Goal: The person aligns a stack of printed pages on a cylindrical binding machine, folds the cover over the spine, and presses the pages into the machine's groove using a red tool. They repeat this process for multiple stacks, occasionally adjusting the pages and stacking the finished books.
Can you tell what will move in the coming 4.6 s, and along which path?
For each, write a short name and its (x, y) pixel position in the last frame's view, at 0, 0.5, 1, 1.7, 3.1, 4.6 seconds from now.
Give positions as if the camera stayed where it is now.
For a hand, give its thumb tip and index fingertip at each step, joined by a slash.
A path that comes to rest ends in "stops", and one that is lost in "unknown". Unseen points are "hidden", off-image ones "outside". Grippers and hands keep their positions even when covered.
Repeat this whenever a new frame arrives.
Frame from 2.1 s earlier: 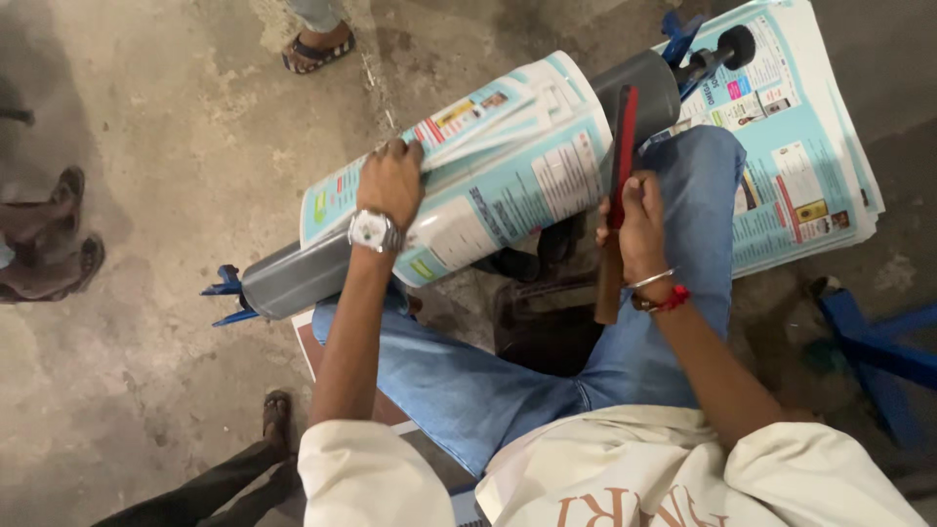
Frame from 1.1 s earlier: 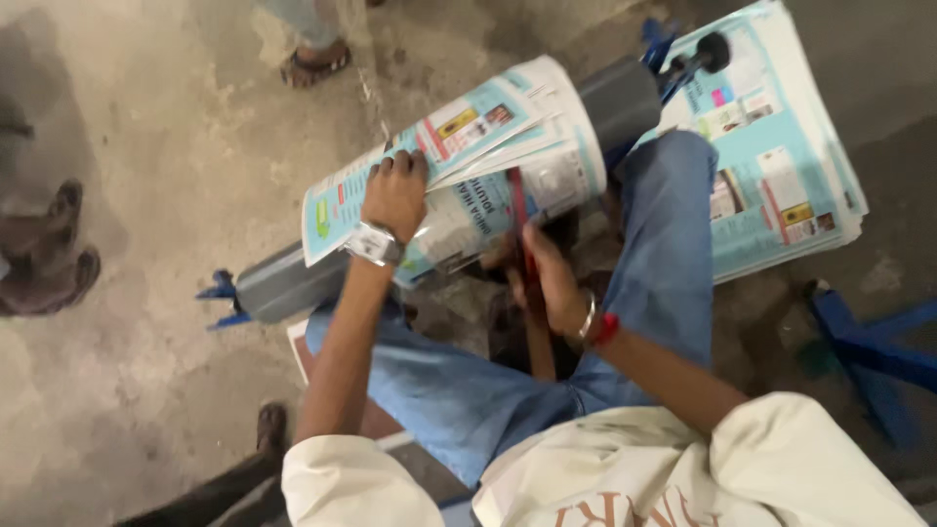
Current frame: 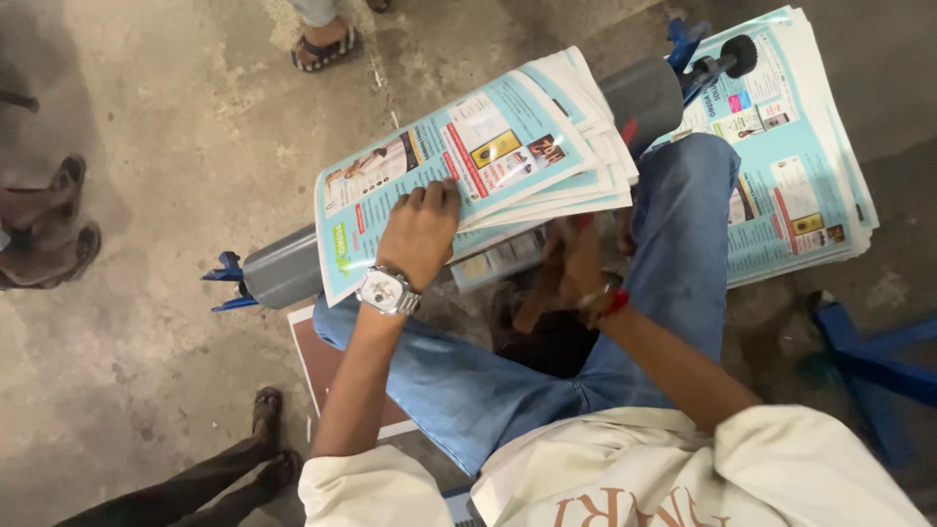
red-bladed knife with wooden handle: (559, 256) (541, 256) (626, 155) (813, 385) (731, 228) (514, 311)
bunch of cut printed sheets: (468, 168) (460, 165) (437, 271) (538, 266) (508, 316) (572, 469)
left hand: (441, 222)/(445, 184) (448, 212)/(439, 179) (399, 376)/(406, 324) (350, 415)/(366, 411) (287, 342)/(310, 320) outside/(273, 523)
right hand: (547, 232)/(548, 223) (550, 200)/(541, 204) (624, 139)/(571, 146) (666, 357)/(683, 318) (696, 199)/(695, 177) (532, 304)/(518, 307)

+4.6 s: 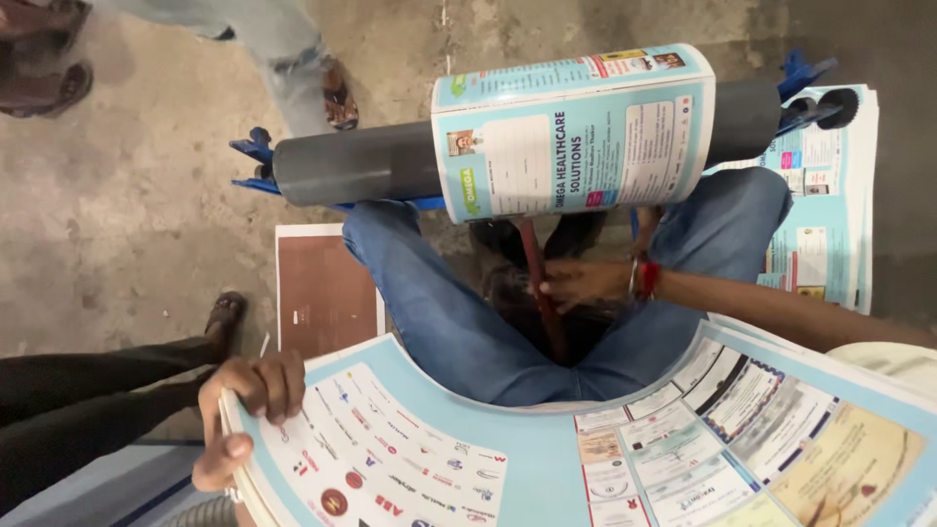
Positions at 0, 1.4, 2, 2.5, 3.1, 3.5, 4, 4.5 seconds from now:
red-bladed knife with wooden handle: (539, 285) (537, 318) stops
bunch of cut printed sheets: (564, 446) (567, 315) (600, 165) (541, 202) (567, 188) (617, 204) (616, 180) (613, 187)
left hand: (242, 445)/(258, 416) (320, 282)/(278, 238) (395, 209)/(360, 191) (459, 196)/(451, 158) (462, 215)/(454, 194) (449, 201)/(445, 188) (366, 233)/(358, 207) (408, 268)/(386, 247)
right hand: (545, 287)/(527, 285) (796, 321)/(818, 288) (849, 164)/(897, 152) (495, 348)/(518, 276) (543, 147)/(552, 74) (673, 102)/(708, 21) (860, 241)/(875, 212) (784, 274)/(823, 246)

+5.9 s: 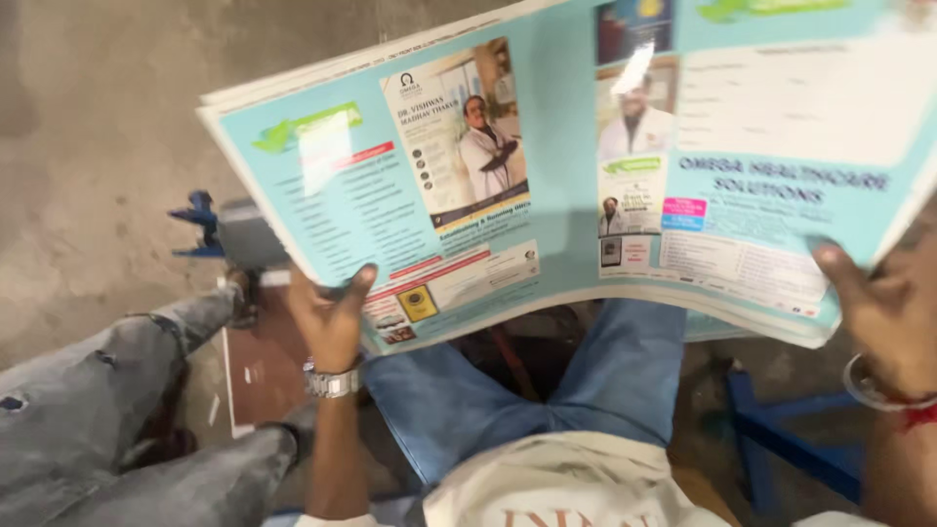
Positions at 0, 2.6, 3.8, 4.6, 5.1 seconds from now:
red-bladed knife with wooden handle: (509, 359) (509, 359) (509, 359) (508, 290) (623, 210)
bunch of cut printed sheets: (571, 176) hidden (724, 226) (748, 234) (748, 234)
left hand: (369, 271)/(335, 245) (775, 378)/(770, 385) (695, 465)/(688, 458) (524, 302)/(508, 279) (458, 153)/(447, 130)

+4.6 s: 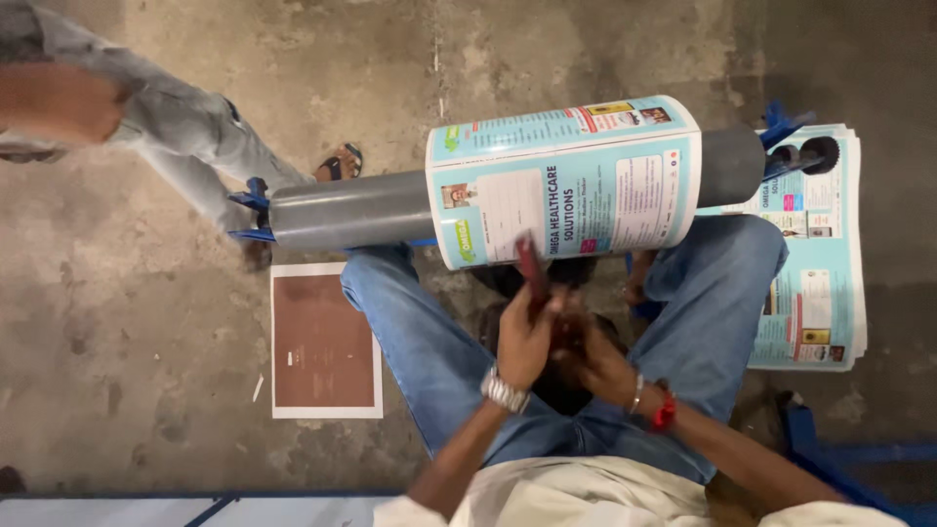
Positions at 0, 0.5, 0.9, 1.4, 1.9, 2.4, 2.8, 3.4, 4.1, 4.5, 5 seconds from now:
red-bladed knife with wooden handle: (542, 293) (668, 218) (619, 222) (695, 244) (602, 271) (537, 350) (661, 256) (676, 243) (634, 251) (644, 226) (665, 230)
bunch of cut printed sheets: hidden hidden hidden hidden hidden (594, 145) (537, 130) (537, 151) (535, 153) (557, 156) (529, 149)
roll of printed sheets on grey roller: (564, 183) (549, 175) (554, 170) (557, 170) (560, 170) (551, 210) (550, 193) (567, 222) (558, 208) (555, 231) (559, 213)
left hand: (557, 307)/(543, 282) (500, 152)/(491, 128) (502, 198)/(492, 166) (523, 167)/(517, 132) (519, 163)/(513, 132) (547, 198)/(585, 133) (499, 167)/(510, 124) (501, 203)/(517, 145) (521, 200)/(543, 156) (519, 220)/(540, 168) (501, 181)/(509, 155)
right hand: (564, 348)/(568, 316) (671, 227)/(656, 237) (626, 238)/(603, 253) (671, 254)/(673, 250) (601, 268)/(579, 278) (552, 357)/(550, 343) (644, 276)/(635, 269) (676, 253)/(650, 260) (596, 260)/(595, 257) (613, 220)/(613, 217) (664, 243)/(644, 247)

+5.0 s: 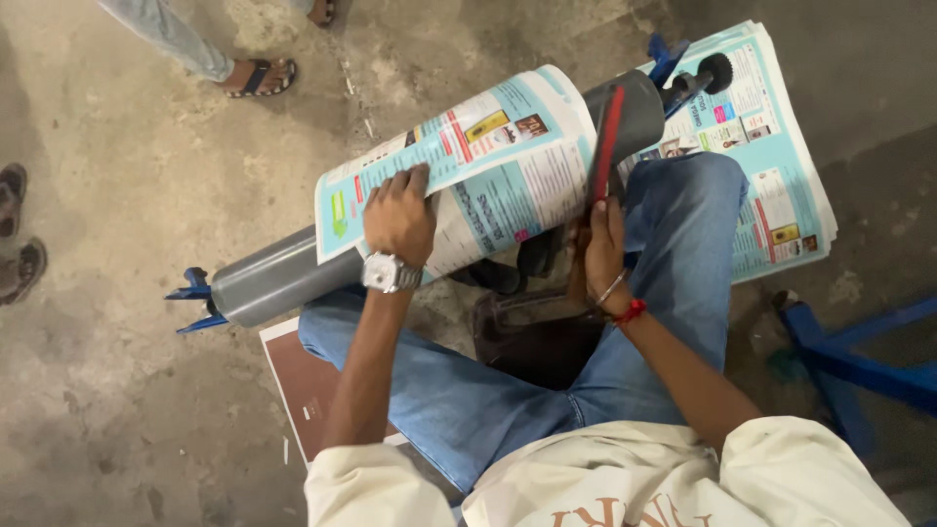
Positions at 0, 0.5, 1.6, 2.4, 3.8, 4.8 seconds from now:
red-bladed knife with wooden handle: (597, 187) (603, 220) (569, 202) (572, 210) (592, 213) (469, 316)
bunch of cut printed sheets: (439, 154) (464, 173) (455, 154) (444, 136) (450, 144) (450, 163)
roll of printed sheets on grey roller: (490, 205) (501, 240) (491, 232) (491, 208) (498, 205) (503, 221)
left hand: (423, 193)/(423, 166) (452, 228)/(454, 190) (432, 193)/(438, 169) (417, 176)/(420, 134) (418, 184)/(430, 154) (416, 222)/(433, 174)
right hand: (601, 199)/(585, 209) (550, 251)/(552, 237) (563, 226)/(556, 224) (573, 219)/(560, 212) (594, 213)/(576, 225) (495, 299)/(490, 298)

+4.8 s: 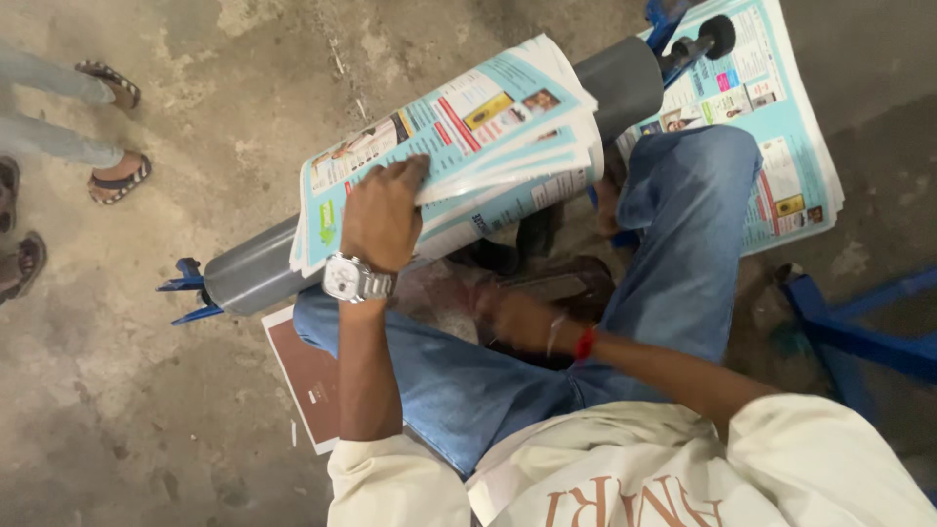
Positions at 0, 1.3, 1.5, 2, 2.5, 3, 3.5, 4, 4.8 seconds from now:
red-bladed knife with wooden handle: (466, 300) (492, 140) (506, 149) (658, 146) (592, 132) (618, 176) (606, 188) (603, 199) (629, 148)
bunch of cut printed sheets: (439, 143) (442, 84) (448, 88) (442, 112) (436, 135) (443, 149) (443, 153) (433, 151) (456, 154)
roll of printed sheets on grey roller: (483, 208) (464, 238) stops
left hand: (407, 207)/(422, 156) (412, 107)/(402, 108) (400, 114)/(402, 111) (418, 142)/(412, 143) (406, 193)/(420, 148) (404, 211)/(414, 153) (416, 215)/(417, 162) (401, 204)/(405, 155) (487, 217)/(455, 169)
right hand: (492, 282)/(487, 281) (462, 182)/(484, 147) (507, 168)/(516, 142) (671, 144)/(673, 108) (580, 144)/(556, 108) (560, 163)/(574, 83) (573, 139)/(573, 106) (564, 147)/(564, 126) (597, 152)/(596, 152)

